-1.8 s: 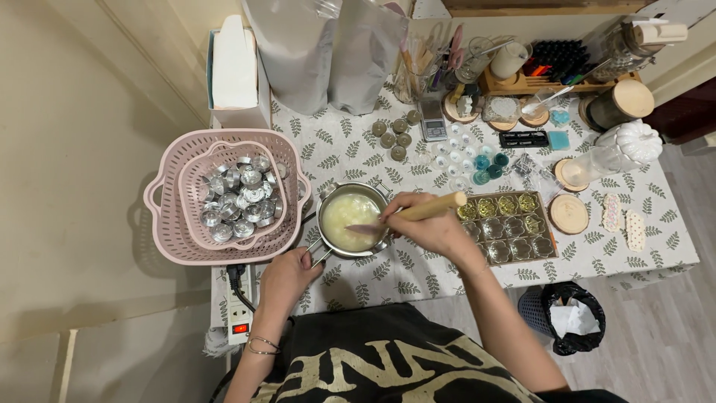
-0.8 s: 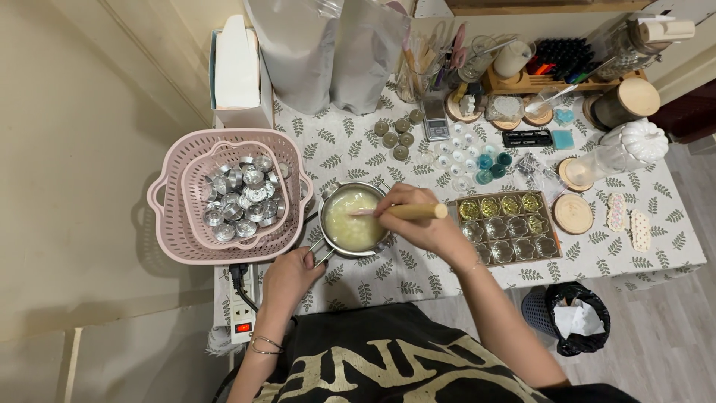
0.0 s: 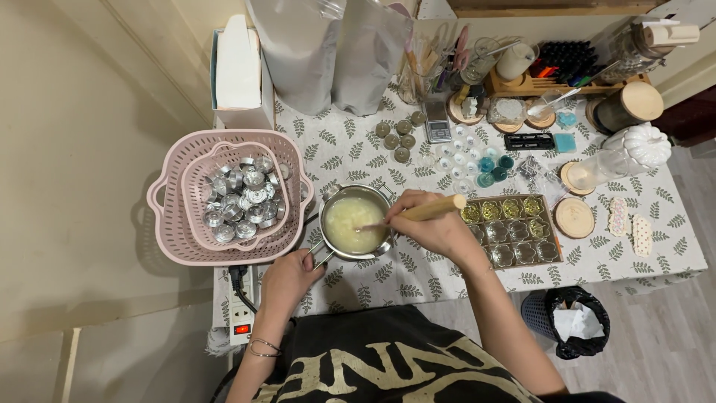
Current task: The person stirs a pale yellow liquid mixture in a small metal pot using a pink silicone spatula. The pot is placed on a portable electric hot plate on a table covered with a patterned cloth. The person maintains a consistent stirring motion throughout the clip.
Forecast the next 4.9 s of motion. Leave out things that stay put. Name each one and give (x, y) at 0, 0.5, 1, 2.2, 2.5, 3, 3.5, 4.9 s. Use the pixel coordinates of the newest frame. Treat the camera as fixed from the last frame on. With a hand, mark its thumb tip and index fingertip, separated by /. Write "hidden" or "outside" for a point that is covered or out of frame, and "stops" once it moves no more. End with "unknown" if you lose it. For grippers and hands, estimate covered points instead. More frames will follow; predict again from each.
right hand: (393, 222)/(390, 222) (389, 217)/(386, 216) (384, 216)/(383, 217) (385, 215)/(381, 214) (381, 225)/(374, 225) (382, 223)/(378, 223) (390, 215)/(390, 217) (383, 221)/(381, 223)

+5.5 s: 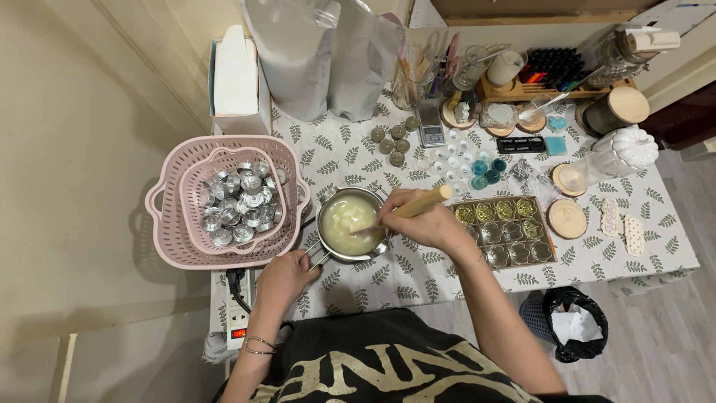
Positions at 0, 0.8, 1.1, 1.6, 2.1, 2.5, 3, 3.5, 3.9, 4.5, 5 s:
pink silicone spatula with wooden handle: (402, 213) (385, 212) (409, 209) (397, 205) (384, 210) (402, 217) (406, 209) (400, 210) (392, 216) (392, 216) (392, 222)
right hand: (384, 219)/(382, 223) (370, 220)/(365, 220) (389, 214)/(388, 217) (378, 213)/(378, 213) (368, 218)/(365, 217) (387, 227)/(386, 229) (385, 219)/(387, 221) (382, 219)/(378, 216) (375, 225)/(369, 224) (378, 225)/(370, 223) (378, 234)/(369, 228)

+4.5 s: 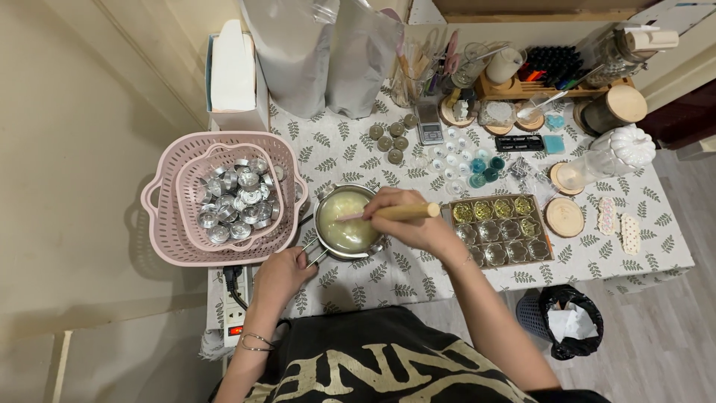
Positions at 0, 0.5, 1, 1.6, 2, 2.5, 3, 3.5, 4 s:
pink silicone spatula with wooden handle: (389, 214) (389, 220) (402, 224) (395, 225) (407, 221) (398, 219) (384, 220) (386, 221) (400, 215)
right hand: (375, 223)/(367, 220) (375, 232)/(366, 226) (385, 234)/(376, 229) (379, 237)/(372, 232) (389, 230)/(385, 228) (382, 228)/(379, 224) (368, 229)/(366, 226) (373, 234)/(365, 230) (381, 228)/(379, 226)

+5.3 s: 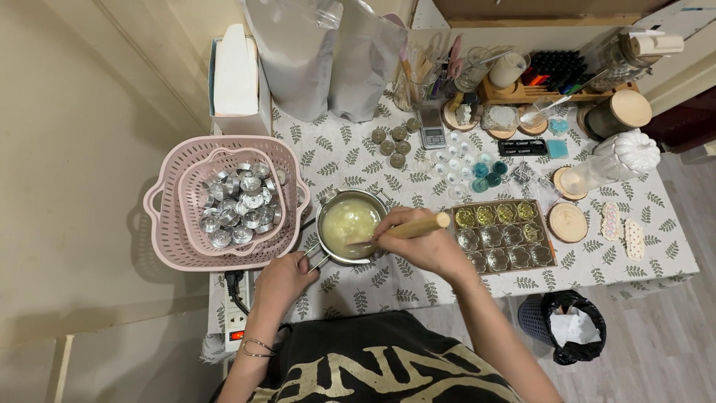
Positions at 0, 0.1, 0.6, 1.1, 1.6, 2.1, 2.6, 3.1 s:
pink silicone spatula with wooden handle: (398, 232) (389, 231) (399, 229) (406, 224) (393, 219) (383, 225) (390, 232) (400, 221)
right hand: (382, 241)/(379, 240) (370, 241)/(367, 243) (380, 235)/(382, 236) (386, 230)/(386, 231) (375, 228)/(376, 227) (367, 232)/(367, 232) (375, 241)/(373, 242) (382, 227)/(381, 224)

